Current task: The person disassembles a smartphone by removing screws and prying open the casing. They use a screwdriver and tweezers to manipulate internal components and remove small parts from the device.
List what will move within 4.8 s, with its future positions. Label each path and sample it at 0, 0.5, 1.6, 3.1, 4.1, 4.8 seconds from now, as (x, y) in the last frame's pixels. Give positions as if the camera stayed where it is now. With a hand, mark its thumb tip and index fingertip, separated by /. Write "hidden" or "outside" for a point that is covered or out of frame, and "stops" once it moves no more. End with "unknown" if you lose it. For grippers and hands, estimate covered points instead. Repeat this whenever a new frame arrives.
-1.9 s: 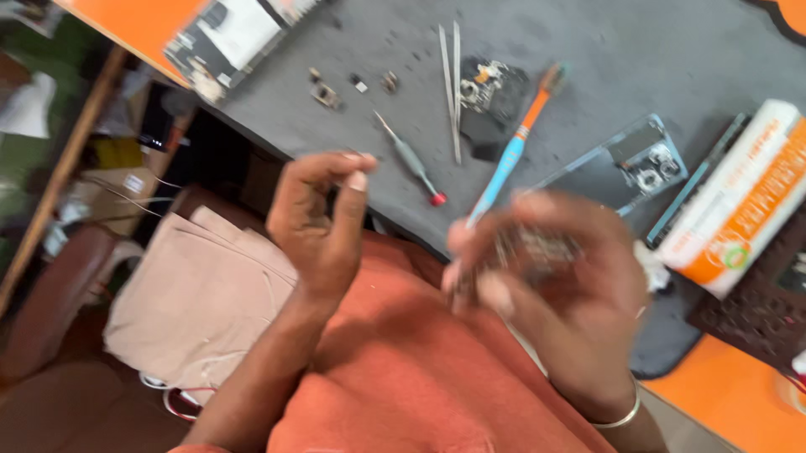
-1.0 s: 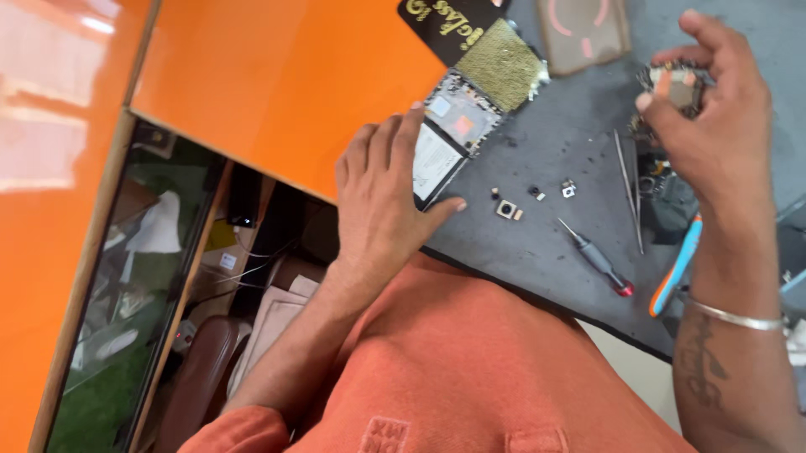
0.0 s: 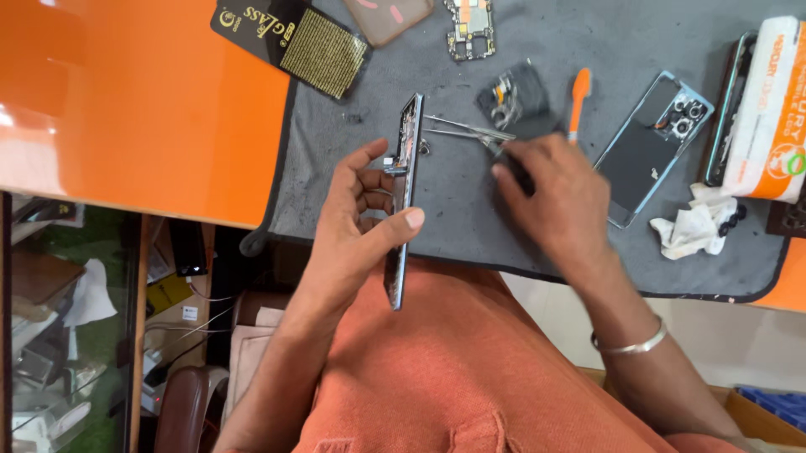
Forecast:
opened smartphone body with battery: (405, 199) (418, 192) (275, 172) (325, 184) (439, 213) (439, 199)
gray screwdriver with red cap: (514, 170) (543, 128) (489, 161) (521, 199) (514, 208) (556, 220)
metal tweezers: (470, 128) (475, 97) stops
black motherboard cover plate: (514, 101) (507, 77) stops
left hand: (419, 220)/(382, 145) (450, 216)/(372, 128) (252, 176)/(300, 149) (356, 205)/(305, 116) (429, 254)/(428, 188) (438, 246)/(433, 196)
right hand: (499, 172)/(511, 148) (544, 130)/(555, 111) (545, 96)/(527, 132) (570, 156)/(557, 179) (502, 205)/(534, 190) (571, 240)/(584, 200)

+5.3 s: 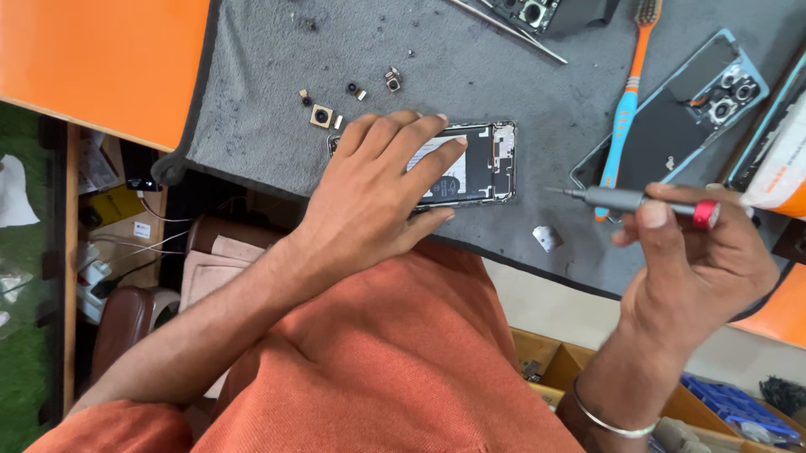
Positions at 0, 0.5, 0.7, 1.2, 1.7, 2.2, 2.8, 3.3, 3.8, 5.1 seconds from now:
gray screwdriver with red cap: (630, 201) (610, 122) (616, 121) (605, 155) (586, 141) (556, 144) (547, 145) (544, 152) (549, 161) (557, 156)
left hand: (444, 218)/(457, 144) (445, 201)/(447, 137) (446, 197)/(447, 137) (448, 194)/(447, 134) (445, 196)/(443, 133) (440, 201)/(439, 136) (437, 213)/(435, 148) (436, 211)/(432, 144) (442, 223)/(439, 156) (452, 227)/(455, 159)
right hand: (652, 203)/(663, 194) (588, 132)/(644, 113) (578, 140)/(658, 127) (562, 165)/(696, 166) (545, 153)/(670, 145) (538, 153)/(632, 133) (540, 156)/(609, 127) (544, 163)/(618, 150) (536, 174)/(601, 150) (550, 178)/(570, 159)

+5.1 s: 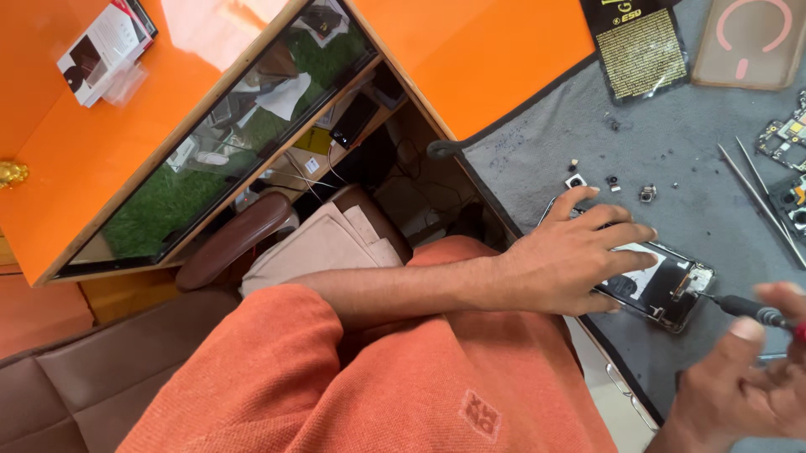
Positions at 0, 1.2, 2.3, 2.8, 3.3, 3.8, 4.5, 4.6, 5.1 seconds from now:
opened smartphone body with battery: (630, 267) (620, 269) (641, 264) (632, 260) (629, 257) (631, 264) (638, 281) (633, 281) (616, 258)
gray screwdriver with red cap: (753, 311) (734, 311) (780, 314) outside outside (792, 299) (789, 310) (783, 307) (768, 278)
left hand: (609, 309)/(651, 262) (598, 307)/(639, 259) (623, 307)/(664, 256) (644, 319)/(705, 254) (643, 318)/(700, 252) (644, 327)/(697, 262) (645, 342)/(696, 277) (645, 342)/(696, 279) (638, 318)/(687, 253)
right hand: (736, 323)/(763, 320) (715, 318)/(801, 332) (740, 307)/outside (769, 320)/outside (775, 290)/outside (757, 292)/outside (774, 333)/(801, 323) (773, 338)/(802, 330) (767, 286)/outside

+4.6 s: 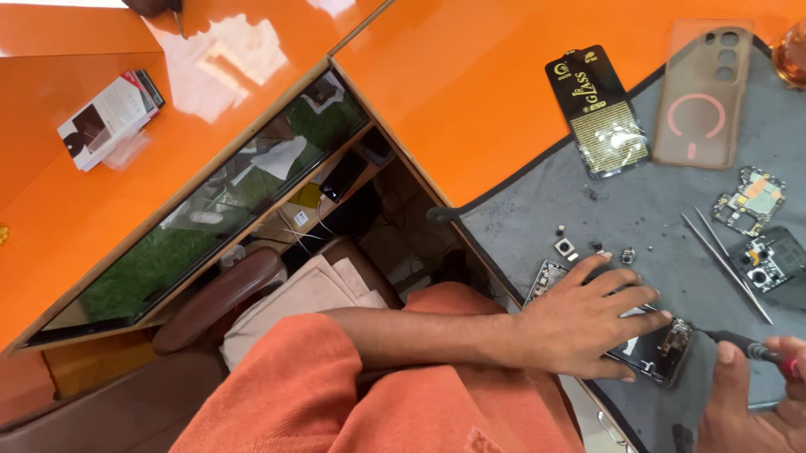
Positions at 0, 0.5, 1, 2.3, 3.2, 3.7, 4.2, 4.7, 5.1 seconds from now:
opened smartphone body with battery: (611, 322) (594, 300) (601, 299) (597, 294) stops
gray screwdriver with red cap: (746, 346) (724, 317) (745, 319) (738, 320) (742, 317) (743, 312) (749, 314) (750, 330) (727, 319)
left hand: (627, 380)/(665, 319) (618, 357)/(654, 295) (621, 355)/(658, 295) (618, 350)/(657, 288) stops
right hand: (741, 376)/(764, 367) (724, 324)/(773, 324) (741, 327)/(798, 328) (729, 329)/(801, 326) (722, 321)/outside (724, 321)/outside (718, 315)/outside (727, 327)/outside (702, 322)/(797, 338)

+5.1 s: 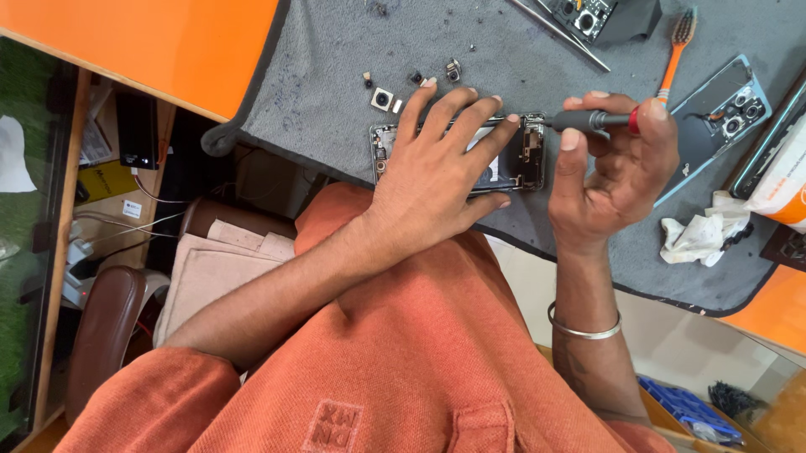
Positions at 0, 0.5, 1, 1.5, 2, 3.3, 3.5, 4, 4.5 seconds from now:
gray screwdriver with red cap: (587, 121) (574, 121) (580, 117) (585, 108) (576, 112) (570, 120) (576, 113) (573, 114) (582, 117)
right hand: (567, 134)/(655, 110) (563, 132)/(626, 99) (582, 133)/(632, 103) (597, 116)/(649, 86) (567, 122)/(630, 85) (544, 122)/(620, 103) (545, 126)/(631, 100) (549, 127)/(622, 98) (563, 124)/(644, 99)

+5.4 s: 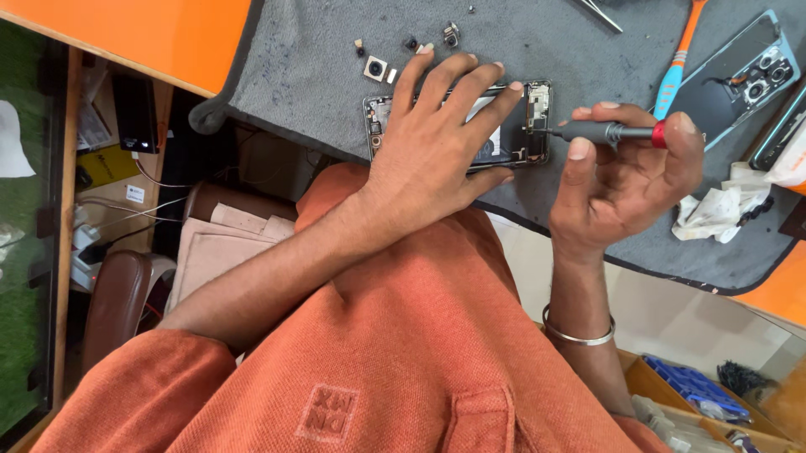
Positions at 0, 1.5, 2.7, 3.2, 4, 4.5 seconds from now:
gray screwdriver with red cap: (604, 132) (579, 124) (583, 127) (583, 125) (579, 131) (588, 129)
left hand: (503, 178)/(515, 86) (502, 178)/(515, 69) (470, 179)/(482, 81) stops
right hand: (576, 141)/(677, 129) (567, 133)/(627, 104) (553, 146)/(641, 118) (553, 146)/(641, 114) (568, 148)/(641, 121) (570, 144)/(649, 125)

